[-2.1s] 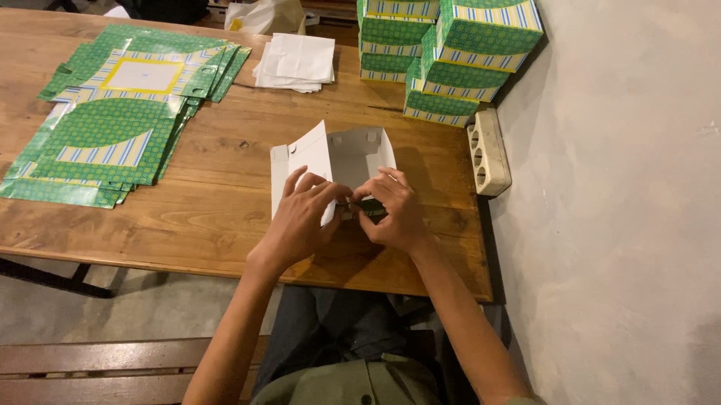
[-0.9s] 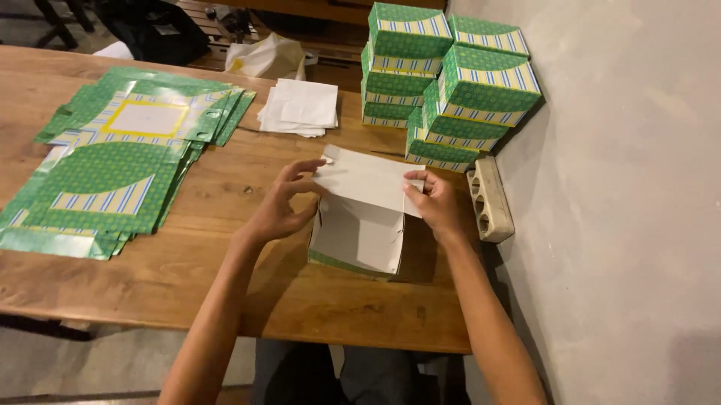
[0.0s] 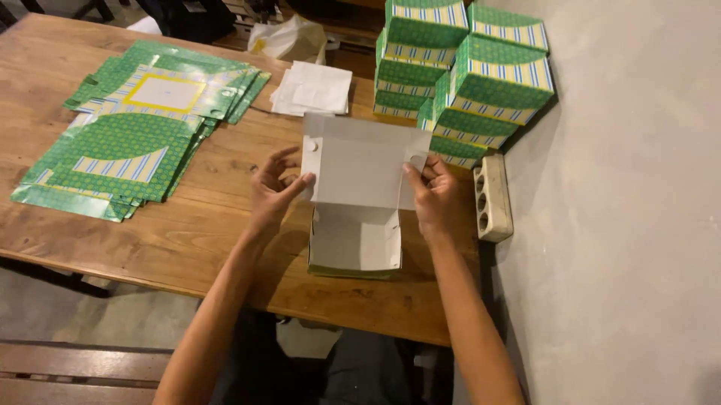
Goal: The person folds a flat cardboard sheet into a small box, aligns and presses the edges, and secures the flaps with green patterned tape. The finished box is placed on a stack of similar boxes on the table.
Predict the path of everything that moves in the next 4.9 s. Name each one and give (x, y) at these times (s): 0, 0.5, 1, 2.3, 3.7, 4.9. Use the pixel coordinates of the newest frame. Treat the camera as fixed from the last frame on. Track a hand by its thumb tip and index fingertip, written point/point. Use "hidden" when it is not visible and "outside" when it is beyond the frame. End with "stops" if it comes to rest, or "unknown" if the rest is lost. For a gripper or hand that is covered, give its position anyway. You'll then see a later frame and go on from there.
green patterned cardboard box with white interior: (359, 202) (360, 203) (375, 192) (367, 178) (360, 180) (360, 183)
left hand: (311, 178)/(296, 149) (301, 152)/(283, 132) (460, 165)/(446, 155) (402, 175)/(402, 167) (405, 178)/(404, 175) (406, 184)/(403, 179)
right hand: (404, 163)/(412, 156) (406, 160)/(411, 155) (434, 156)/(423, 156) (417, 168)/(418, 166) (414, 169)/(418, 168) (416, 173)/(411, 173)

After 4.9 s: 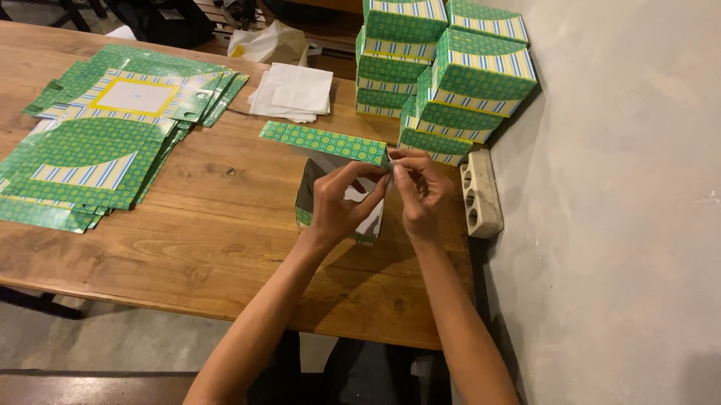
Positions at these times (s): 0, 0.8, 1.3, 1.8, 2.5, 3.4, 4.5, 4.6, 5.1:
green patterned cardboard box with white interior: (339, 178) (339, 175) (340, 177) (341, 180) (368, 191) (370, 166) (379, 159) (379, 158) (390, 153)
left hand: (388, 177)/(385, 172) (386, 176)/(386, 161) (380, 182)/(391, 153) (379, 186)/(392, 157) (323, 145)/(318, 134) (367, 178)/(363, 174) (365, 169)/(366, 165) (366, 170)/(366, 165) (361, 164)/(361, 160)
right hand: (398, 164)/(392, 165) (392, 161)/(392, 160) (392, 164)/(401, 159) (396, 162)/(406, 155) (421, 150)/(425, 143) (391, 160)/(380, 165) (389, 159)/(389, 151) (390, 156)/(393, 147) (389, 158)/(389, 152)

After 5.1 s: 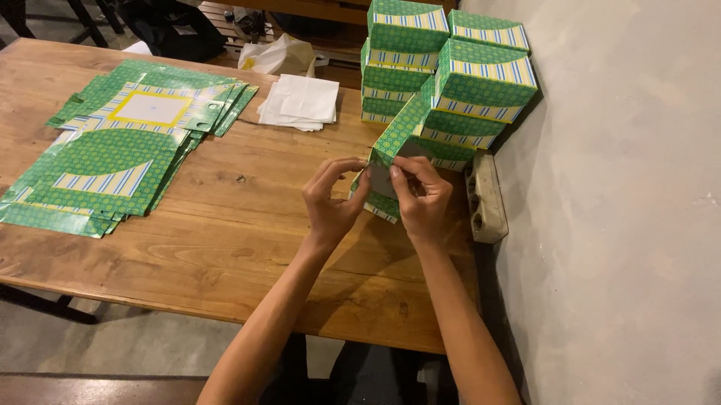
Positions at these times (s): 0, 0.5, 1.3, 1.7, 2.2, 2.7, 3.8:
green patterned cardboard box with white interior: (394, 160) (395, 161) (394, 160) (397, 163) (399, 174) (387, 174) (399, 206)
left hand: (366, 170)/(366, 167) (375, 174)/(373, 168) (380, 175)/(376, 168) (380, 175)/(380, 171) (376, 170)/(374, 167) (343, 151)/(335, 146) (375, 174)/(359, 161)
right hand: (394, 164)/(393, 158) (395, 164)/(398, 158) (388, 169)/(391, 166) (391, 171)/(388, 168) (387, 172)/(377, 163) (372, 184)/(360, 178) (432, 192)/(428, 189)

